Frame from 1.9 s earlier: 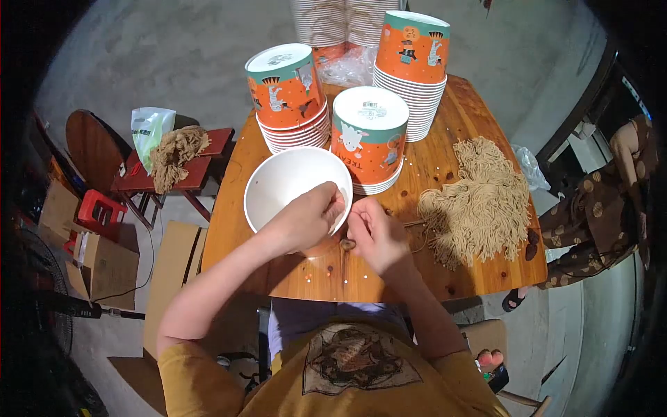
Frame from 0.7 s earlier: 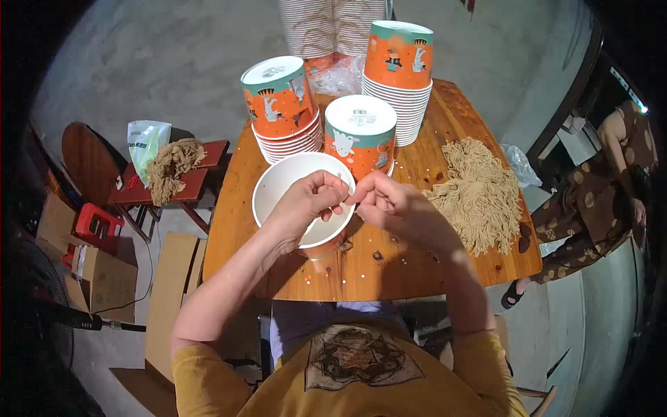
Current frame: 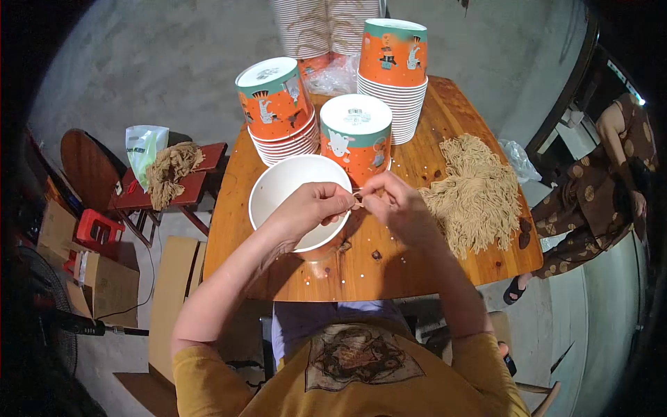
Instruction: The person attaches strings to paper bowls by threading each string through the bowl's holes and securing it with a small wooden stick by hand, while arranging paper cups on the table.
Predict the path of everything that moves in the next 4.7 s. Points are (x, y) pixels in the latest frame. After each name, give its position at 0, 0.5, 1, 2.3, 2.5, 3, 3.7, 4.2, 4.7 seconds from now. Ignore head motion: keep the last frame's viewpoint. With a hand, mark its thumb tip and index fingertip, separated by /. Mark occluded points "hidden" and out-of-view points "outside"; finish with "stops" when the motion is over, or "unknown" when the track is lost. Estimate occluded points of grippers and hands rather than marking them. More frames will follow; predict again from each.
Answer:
tan twine string: (357, 196) (349, 214) (358, 204) (349, 206) (352, 206) (352, 204) (358, 203) stops
left hand: (353, 197)/(355, 207) (350, 201)/(354, 204) (349, 213)/(352, 199) (342, 215)/(343, 199) (347, 210)/(341, 205) (347, 206)/(345, 202) (353, 207)/(346, 186) (355, 206)/(349, 187) (352, 203)/(350, 191)
right hand: (364, 202)/(367, 194) (350, 221)/(356, 215) (371, 205)/(369, 201) (361, 208)/(366, 202) (358, 209)/(365, 203) (361, 210)/(366, 204) (364, 208)/(367, 197) (363, 210)/(366, 204) (365, 207)/(365, 206)

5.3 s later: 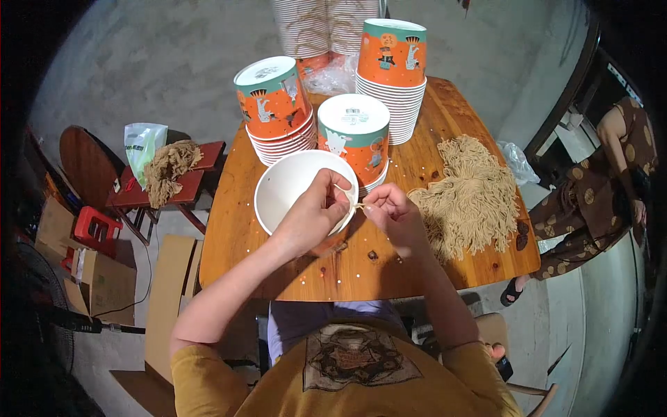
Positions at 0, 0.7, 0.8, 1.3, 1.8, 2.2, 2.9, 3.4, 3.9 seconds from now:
tan twine string: (357, 205) (361, 210) (361, 211) (353, 212) (346, 216) (298, 211) (294, 217) (293, 230) (298, 219)
left hand: (347, 201)/(345, 190) (339, 198)/(335, 192) (339, 200)/(334, 193) (339, 199)/(330, 191) (297, 242)/(300, 233) (274, 246)/(276, 235) (284, 238)/(277, 242) (280, 241)/(274, 239) (285, 259)/(283, 253)
right hand: (364, 209)/(365, 205) (370, 220)/(373, 211) (369, 223)/(374, 211) (366, 220)/(370, 209) (368, 211)/(374, 209) (299, 195)/(302, 189) (303, 197)/(314, 196) (309, 216)/(319, 212) (307, 212)/(317, 210)

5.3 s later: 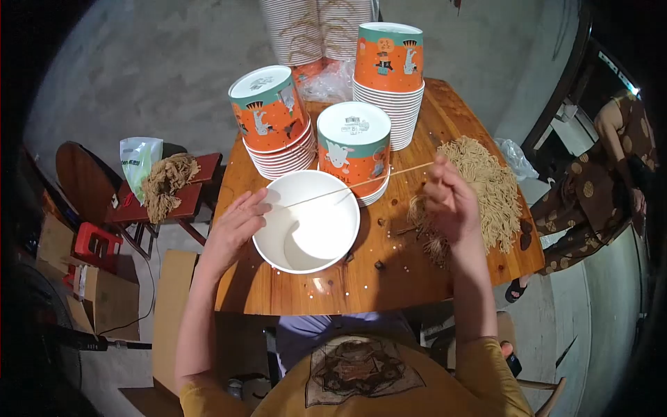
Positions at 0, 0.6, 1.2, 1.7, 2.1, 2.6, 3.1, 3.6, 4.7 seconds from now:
tan twine string: (354, 186) (363, 185) (355, 209) (347, 212) (346, 213) (344, 213) (342, 211) (340, 212) (299, 213)
left hand: (256, 227)/(258, 224) (257, 218)/(255, 215) (233, 214)/(248, 200) (343, 246)/(338, 232) (346, 243)/(342, 225) (347, 243)/(343, 220) (346, 232)/(346, 231) (338, 217)/(334, 220) (354, 237)/(355, 232)
right hand: (443, 168)/(434, 159) (477, 166)/(466, 166) (470, 165)/(455, 170) (370, 239)/(369, 232) (376, 236)/(380, 232) (368, 237)/(373, 235) (360, 236)/(370, 234) (370, 248)/(373, 244) (355, 230)/(359, 225)

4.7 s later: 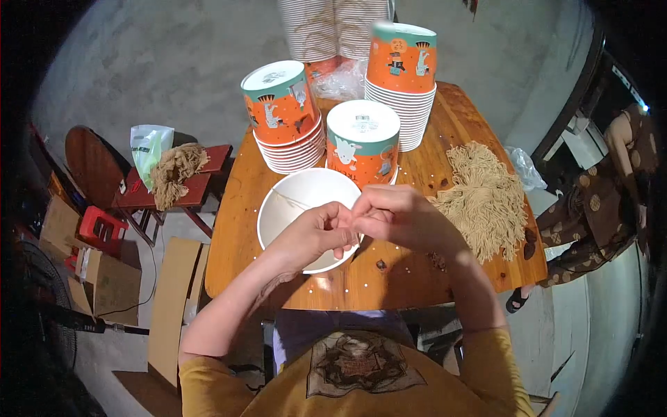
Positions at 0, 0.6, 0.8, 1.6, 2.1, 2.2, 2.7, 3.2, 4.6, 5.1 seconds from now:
orange paper bucket with white interior: (311, 220) (314, 224) (316, 224) (320, 223) (322, 222) (321, 222) (322, 222) (325, 224) (322, 223) (328, 226)
tan twine string: (303, 205) (334, 206) (337, 206) (338, 205) (336, 204) (336, 204) (346, 206) (341, 210) (353, 211) (370, 217)
left hand: (356, 233)/(358, 228) (359, 236)/(363, 237) (363, 234)/(365, 237) (364, 233)/(364, 234) (375, 240)/(360, 231) (375, 240)/(360, 234) (364, 234)/(359, 232) (365, 237)/(369, 230) (361, 243)/(364, 230) (357, 243)/(362, 237)
right hand: (357, 226)/(361, 221) (372, 227)/(373, 217) (375, 241)/(381, 236) (375, 234)/(379, 232) (375, 229)/(377, 230) (378, 231)/(380, 232) (376, 242)/(384, 241) (370, 255)/(371, 250) (400, 245)/(406, 229) (409, 373)/(413, 371)

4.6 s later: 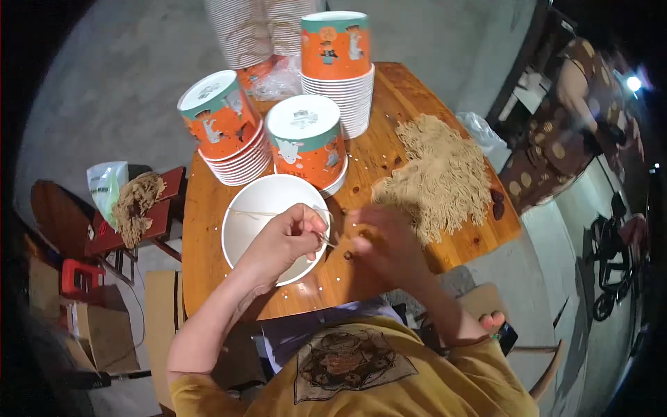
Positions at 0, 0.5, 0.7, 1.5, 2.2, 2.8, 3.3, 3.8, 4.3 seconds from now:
orange paper bucket with white interior: (276, 229) (282, 232) (283, 230) (266, 220) (276, 219) (274, 197) (271, 209) (263, 215) (260, 211)
tan twine string: (304, 211) (322, 213) (319, 238) (278, 204) (293, 206) (304, 191) (294, 197) (275, 203) (279, 197)
left hand: (319, 241)/(319, 228) (315, 242)/(319, 235) (313, 240)/(315, 232) (312, 241)/(315, 233) (318, 245)/(322, 237) (308, 222)/(310, 212) (308, 235)/(315, 225) (304, 240)/(309, 226) (303, 227)/(305, 216)
right hand: (359, 235)/(361, 218) (406, 353)/(410, 351) (399, 352)/(401, 352) (377, 253)/(377, 249) (391, 277)/(392, 274) (388, 319)/(391, 318) (391, 339)/(394, 338) outside outside

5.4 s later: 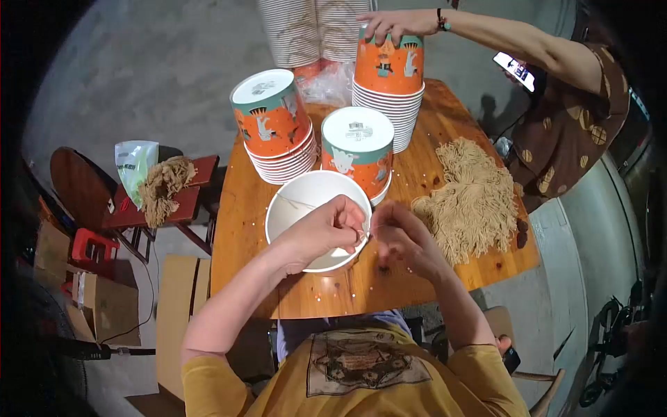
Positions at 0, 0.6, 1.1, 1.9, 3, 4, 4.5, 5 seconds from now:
left hand: (357, 241)/(361, 222) (348, 230)/(352, 218) (356, 241)/(358, 237) (355, 235)/(352, 232) (360, 238)/(360, 216) (359, 238)/(356, 215) (359, 242)/(360, 216) (358, 243)/(359, 218)

